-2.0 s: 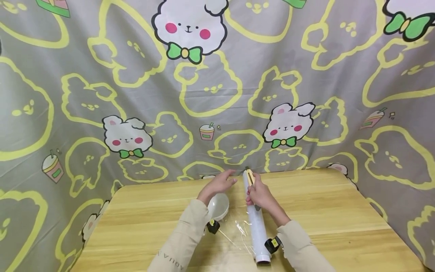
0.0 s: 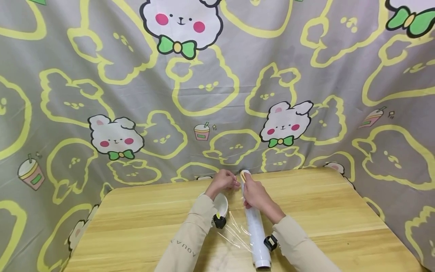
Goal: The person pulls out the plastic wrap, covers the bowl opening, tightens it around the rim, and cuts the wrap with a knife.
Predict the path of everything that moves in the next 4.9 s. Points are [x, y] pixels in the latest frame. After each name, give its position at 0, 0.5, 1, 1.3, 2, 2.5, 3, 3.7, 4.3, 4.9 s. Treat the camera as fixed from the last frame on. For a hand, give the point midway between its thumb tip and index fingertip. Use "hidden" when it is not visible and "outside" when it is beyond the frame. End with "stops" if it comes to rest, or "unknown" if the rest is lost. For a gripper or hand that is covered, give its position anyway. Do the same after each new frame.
yellow utility knife: [244, 178] [244, 178] [244, 178] [244, 179] [245, 181] [246, 182] [246, 186] [245, 194] [246, 201] [247, 207]
right hand: [245, 179] [245, 177] [246, 179] [247, 180] [249, 182] [249, 183] [249, 186] [248, 194] [247, 207] [249, 216]

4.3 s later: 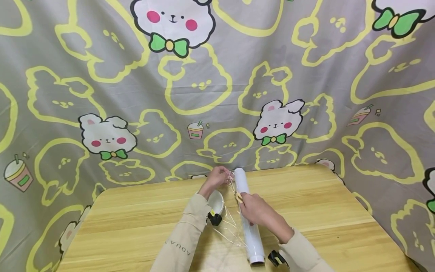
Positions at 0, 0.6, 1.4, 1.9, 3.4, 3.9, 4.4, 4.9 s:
yellow utility knife: [239, 199] [240, 205] [244, 215] [246, 223] [253, 249] [257, 257] [264, 265] [274, 224]
right hand: [241, 205] [243, 213] [245, 221] [247, 230] [253, 256] [262, 268] outside [274, 233]

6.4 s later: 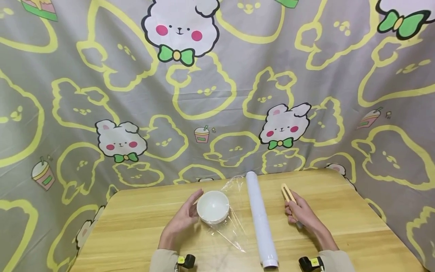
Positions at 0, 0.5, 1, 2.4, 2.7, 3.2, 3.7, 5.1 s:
yellow utility knife: [290, 199] [293, 200] [292, 203] [294, 206] stops
left hand: [199, 207] [204, 212] [206, 211] [207, 211] [208, 211] [207, 210] [208, 210] [210, 209]
right hand: [289, 195] [292, 197] [293, 199] [263, 196] [235, 217] [227, 226] [227, 238] [226, 238]

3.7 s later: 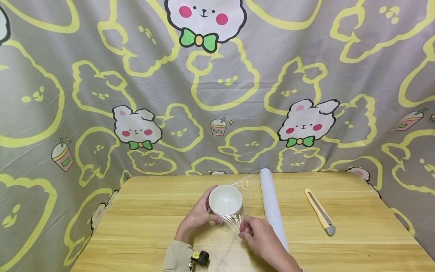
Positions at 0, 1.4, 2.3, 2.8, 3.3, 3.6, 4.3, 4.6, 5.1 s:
roll of plastic wrap: [273, 212] [273, 212] [301, 218] [316, 217] stops
right hand: [240, 237] [238, 236] [253, 209] [249, 213] [248, 219] [247, 217] [241, 223] [237, 224] [241, 218]

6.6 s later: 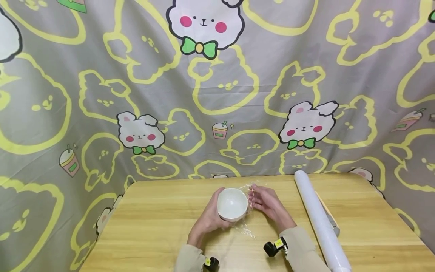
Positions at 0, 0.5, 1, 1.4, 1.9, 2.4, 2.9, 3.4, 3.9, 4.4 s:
right hand: [252, 189] [255, 190] [266, 177] [240, 188] [247, 195] [252, 205] [252, 227] [247, 217] [252, 209] [255, 210]

